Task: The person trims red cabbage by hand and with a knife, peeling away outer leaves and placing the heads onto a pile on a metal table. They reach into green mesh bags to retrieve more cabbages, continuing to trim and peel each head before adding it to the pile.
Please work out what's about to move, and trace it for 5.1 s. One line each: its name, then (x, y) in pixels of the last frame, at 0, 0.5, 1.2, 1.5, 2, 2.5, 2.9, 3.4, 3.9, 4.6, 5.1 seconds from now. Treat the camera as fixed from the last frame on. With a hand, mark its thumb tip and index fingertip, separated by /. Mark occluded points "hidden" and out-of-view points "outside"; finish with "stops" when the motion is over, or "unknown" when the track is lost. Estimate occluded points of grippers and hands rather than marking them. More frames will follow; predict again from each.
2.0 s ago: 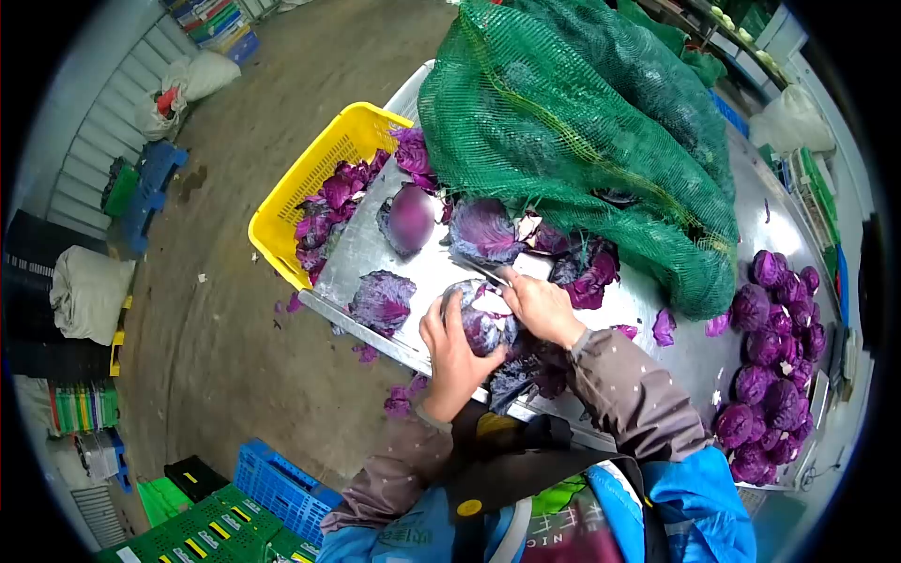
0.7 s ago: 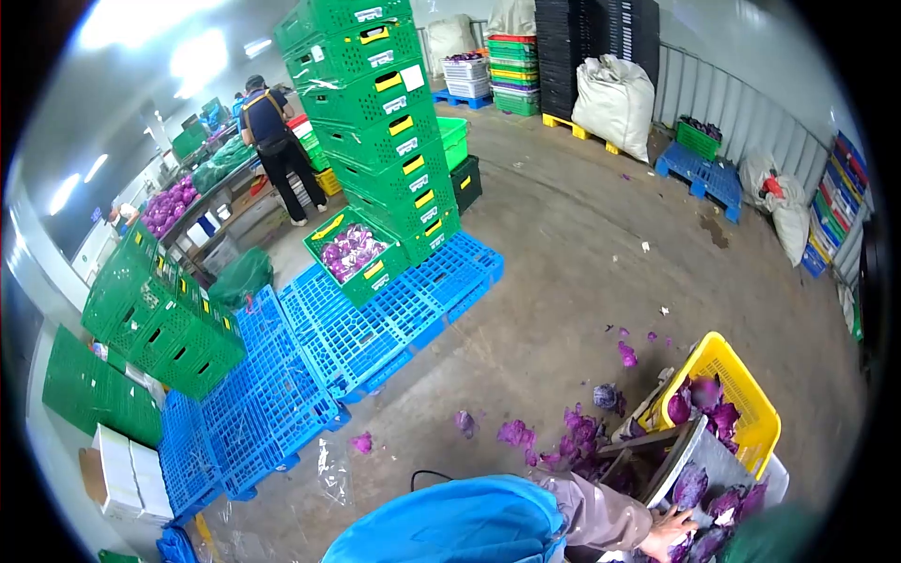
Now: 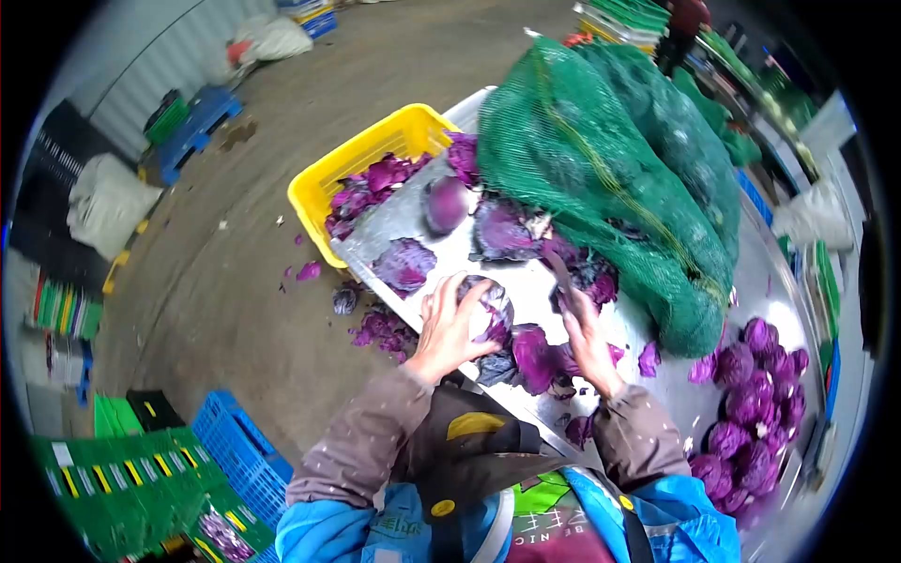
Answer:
red cabbage head: (479, 312) (488, 299) (495, 292) (498, 295) (482, 304) (472, 302) (502, 294) (503, 287) (489, 289) (473, 290) (486, 285)
curved knife with wooden handle: (566, 286) (508, 275) (500, 267) (509, 238) (533, 253) (546, 279) (540, 272) (519, 260) (532, 252) (544, 279) (501, 253)
left hand: (494, 343)/(477, 282) (504, 327)/(474, 282) (504, 314)/(473, 263) (508, 315)/(478, 266) (495, 340)/(454, 293) (474, 331)/(441, 278) (499, 312)/(490, 262) (516, 312)/(489, 254) (483, 318)/(463, 255) (477, 304)/(446, 260) (498, 297)/(468, 247)
right hand: (561, 321)/(566, 291) (521, 298)/(516, 273) (524, 297)/(505, 266) (518, 259)/(509, 240) (515, 279)/(539, 249) (539, 303)/(550, 293) (527, 291)/(544, 266) (532, 284)/(525, 255) (529, 269)/(538, 257) (530, 303)/(546, 280) (525, 281)/(506, 253)

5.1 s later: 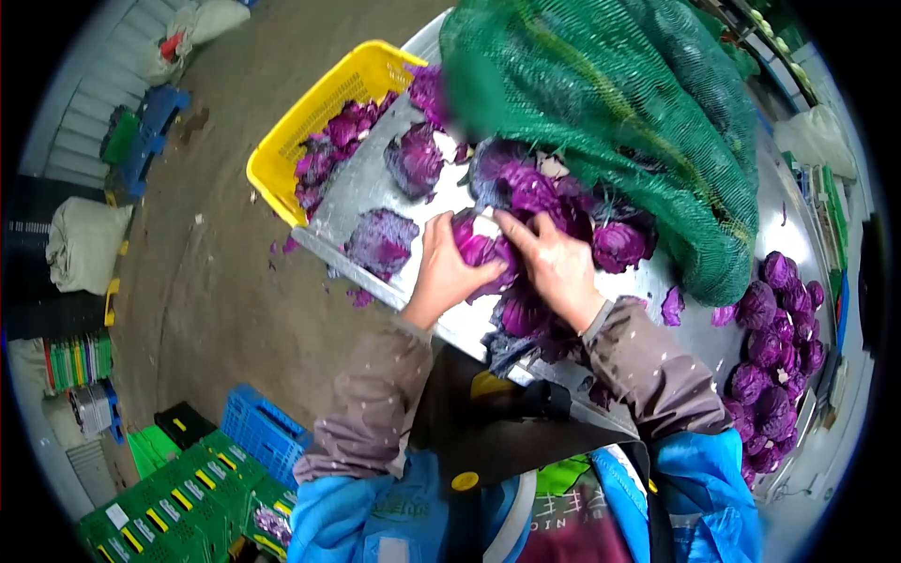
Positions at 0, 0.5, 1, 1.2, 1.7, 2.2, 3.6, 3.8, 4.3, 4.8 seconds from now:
red cabbage head: (483, 253) (503, 256) (483, 263) (470, 266) (442, 252) (494, 256) (437, 255) (442, 251) (424, 244) (440, 223)
curved knife with wooden handle: (496, 215) (508, 183) (518, 224) (524, 236) (545, 221) (546, 194) (441, 235) (479, 209) (596, 150) (795, 262)
left hand: (499, 265)/(453, 209) (498, 290)/(453, 220) (497, 299)/(451, 236) (487, 299)/(437, 244) (457, 270)/(438, 208) (427, 222)/(425, 196) (435, 282)/(414, 202) (436, 276)/(422, 194) (373, 222)/(408, 198) (498, 242)/(497, 206)
right hand: (530, 246)/(502, 215) (511, 206)/(513, 179) (515, 246)/(520, 241) (528, 251)/(538, 247) (535, 241)/(544, 235) (548, 218)/(561, 212) (441, 251)/(467, 230) (464, 229)/(474, 222) (554, 166)/(563, 171) (776, 232)/(761, 227)

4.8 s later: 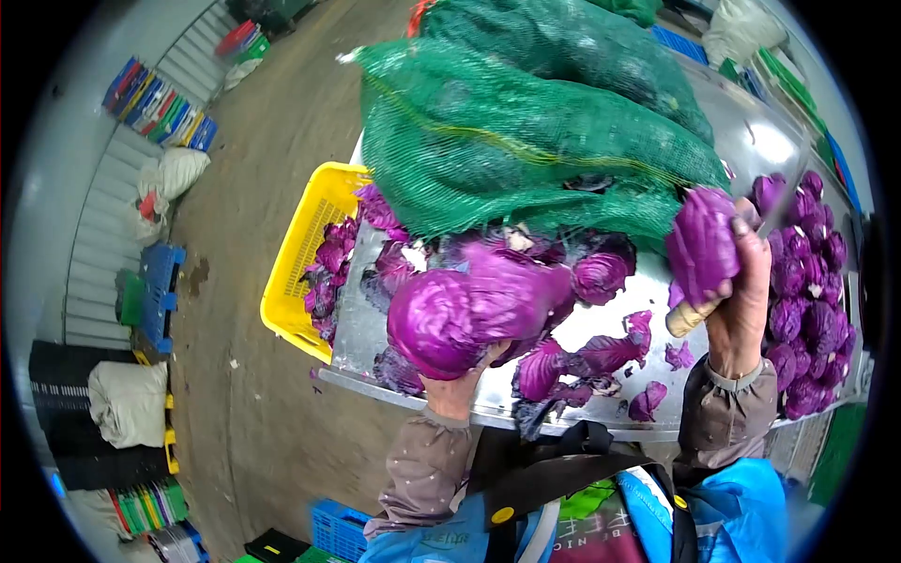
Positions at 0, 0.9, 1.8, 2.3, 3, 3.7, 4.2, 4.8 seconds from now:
red cabbage head: (438, 324) (665, 293) (733, 253) (764, 212) (762, 187) stops
curved knife with wooden handle: (750, 236) (766, 328) (793, 317) (804, 316) (726, 383) (725, 342) (739, 456) (800, 498)
snack in clear wrapper: hidden hidden (755, 392) (755, 392) (729, 393) (691, 369) (650, 499) hidden
left hand: (479, 337)/(469, 303) (722, 262)/(723, 263) (788, 231)/(781, 241) (803, 220)/(785, 233) (707, 367)/(700, 356) (664, 373)/(662, 350) (609, 503)/(630, 451) (596, 534)/(606, 544)
right hand: (715, 223)/(703, 219) (759, 341)/(766, 324) (789, 326)/(789, 309) (794, 330)/(794, 313) (721, 403)/(721, 392) (708, 375)/(705, 360) (706, 472)/(702, 463) outside

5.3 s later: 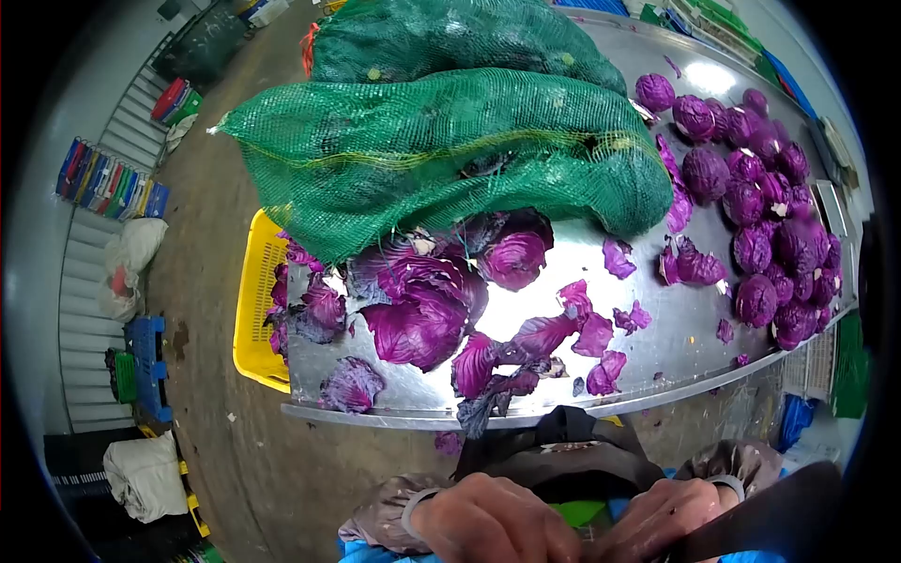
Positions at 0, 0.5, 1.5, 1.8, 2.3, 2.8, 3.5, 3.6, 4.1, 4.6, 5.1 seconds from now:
curved knife with wooden handle: (753, 521) (729, 393) (698, 374) (729, 328) (467, 189) (439, 261) (485, 292) (502, 296) (453, 336) (419, 302) (425, 344)
snack in clear wrapper: hidden (635, 442) (682, 354) (678, 347) (678, 347) (678, 347) (678, 347) (678, 347) hidden hidden hidden
green mesh bag with yellow stripe: (443, 152) (443, 152) (444, 165) (429, 143) (413, 145) (431, 169) stops
red cabbage head: hidden hidden hidden (376, 184) (413, 199) (411, 306) (421, 284) (412, 317) (401, 346) (415, 347) (417, 376)
left hand: outside (596, 463)/(608, 365) (436, 207)/(429, 195) (310, 156)/(306, 151) (393, 194)/(378, 174) (427, 322)/(373, 291) (433, 316)/(379, 275) (427, 348)/(371, 304) (412, 365)/(360, 339) (431, 373)/(375, 337) (432, 400)/(377, 369)
right hand: outside (686, 439)/(677, 431) (696, 376)/(694, 378) (712, 333)/(719, 329) (432, 159)/(433, 150) (421, 277)/(436, 263) (503, 324)/(498, 304) (511, 333)/(503, 309) (463, 348)/(453, 335) (448, 310)/(439, 300) (447, 361)/(425, 340)

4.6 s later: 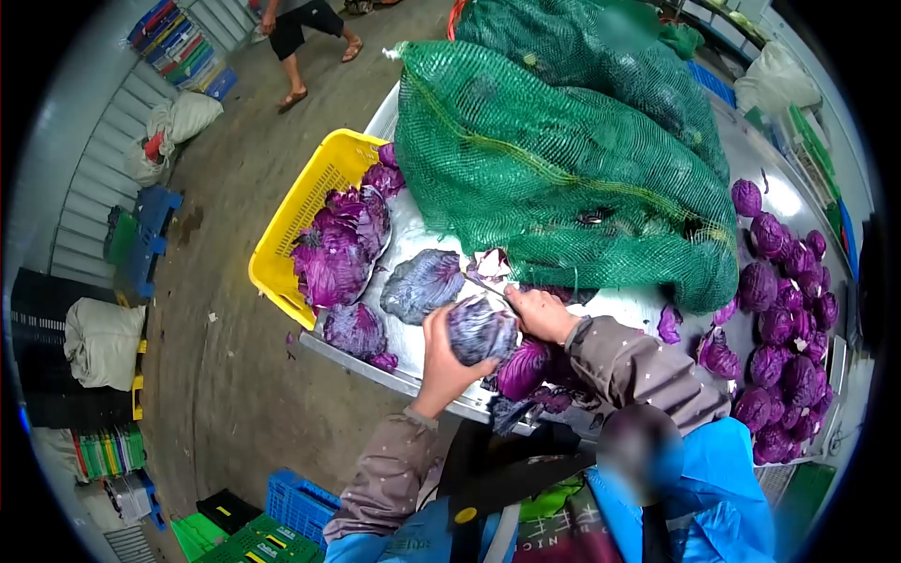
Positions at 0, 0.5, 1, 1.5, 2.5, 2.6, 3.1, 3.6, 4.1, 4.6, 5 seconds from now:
curved knife with wooden handle: (493, 289) (503, 334) (499, 311) (504, 321) (480, 283) (486, 288) (474, 293) (445, 318) (473, 306) (505, 256) (487, 318)
red cabbage head: (480, 331) (469, 359) (480, 351) (464, 349) (479, 337) (480, 345) (464, 357) (470, 361) (467, 363) (456, 364) (459, 362)
left hand: (492, 362)/(451, 306) (480, 388)/(440, 339) (496, 376)/(453, 337) (474, 372)/(420, 335) (496, 359)/(459, 328) (493, 370)/(452, 338) (475, 377)/(434, 343) (477, 393)/(448, 338) (477, 394)/(455, 351) (469, 395)/(432, 358) (471, 391)/(432, 350)
right hand: (517, 308)/(512, 295) (517, 357)/(504, 330) (510, 329)/(513, 321) (506, 352)/(512, 343) (504, 303)/(492, 289) (509, 308)/(498, 290) (480, 320)/(490, 309) (457, 342)/(456, 317) (470, 340)/(478, 320) (499, 290)/(506, 270) (489, 351)/(500, 343)

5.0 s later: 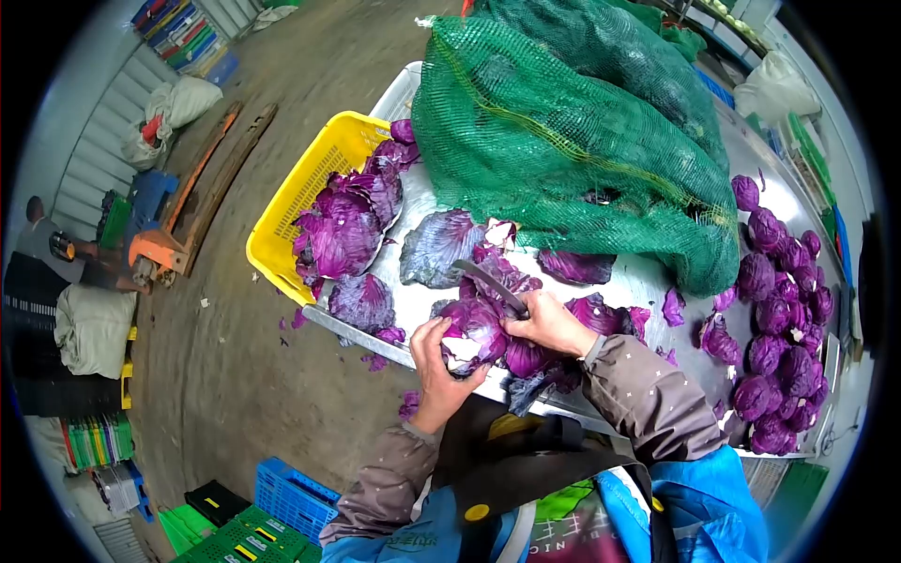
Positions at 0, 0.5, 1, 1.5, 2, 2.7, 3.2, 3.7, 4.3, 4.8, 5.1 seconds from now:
curved knife with wooden handle: (501, 290) (526, 274) (578, 209) (495, 286) (471, 273) (506, 249) (514, 275) (530, 256) (501, 240) (499, 264) (562, 211)
red cabbage head: (472, 335) (459, 336) (436, 312) (467, 310) (473, 297) (460, 312) (465, 310) (466, 313) (477, 322) (468, 323) (450, 324)
left hand: (484, 364)/(447, 318) (468, 365)/(435, 314) (417, 308)/(416, 288) (453, 341)/(437, 323) (491, 315)/(442, 265) (482, 349)/(431, 290) (489, 334)/(433, 287) (483, 341)/(435, 294) (488, 358)/(446, 293) (480, 337)/(443, 288) (442, 330)/(429, 288)
right hand: (504, 323)/(513, 316) (531, 306)/(539, 295) (558, 242)/(559, 240) (481, 334)/(490, 280) (506, 301)/(484, 269) (491, 288)/(513, 255) (505, 313)/(518, 289) (523, 298)/(523, 268) (498, 256)/(499, 237) (498, 283)/(508, 260) (537, 244)/(544, 221)

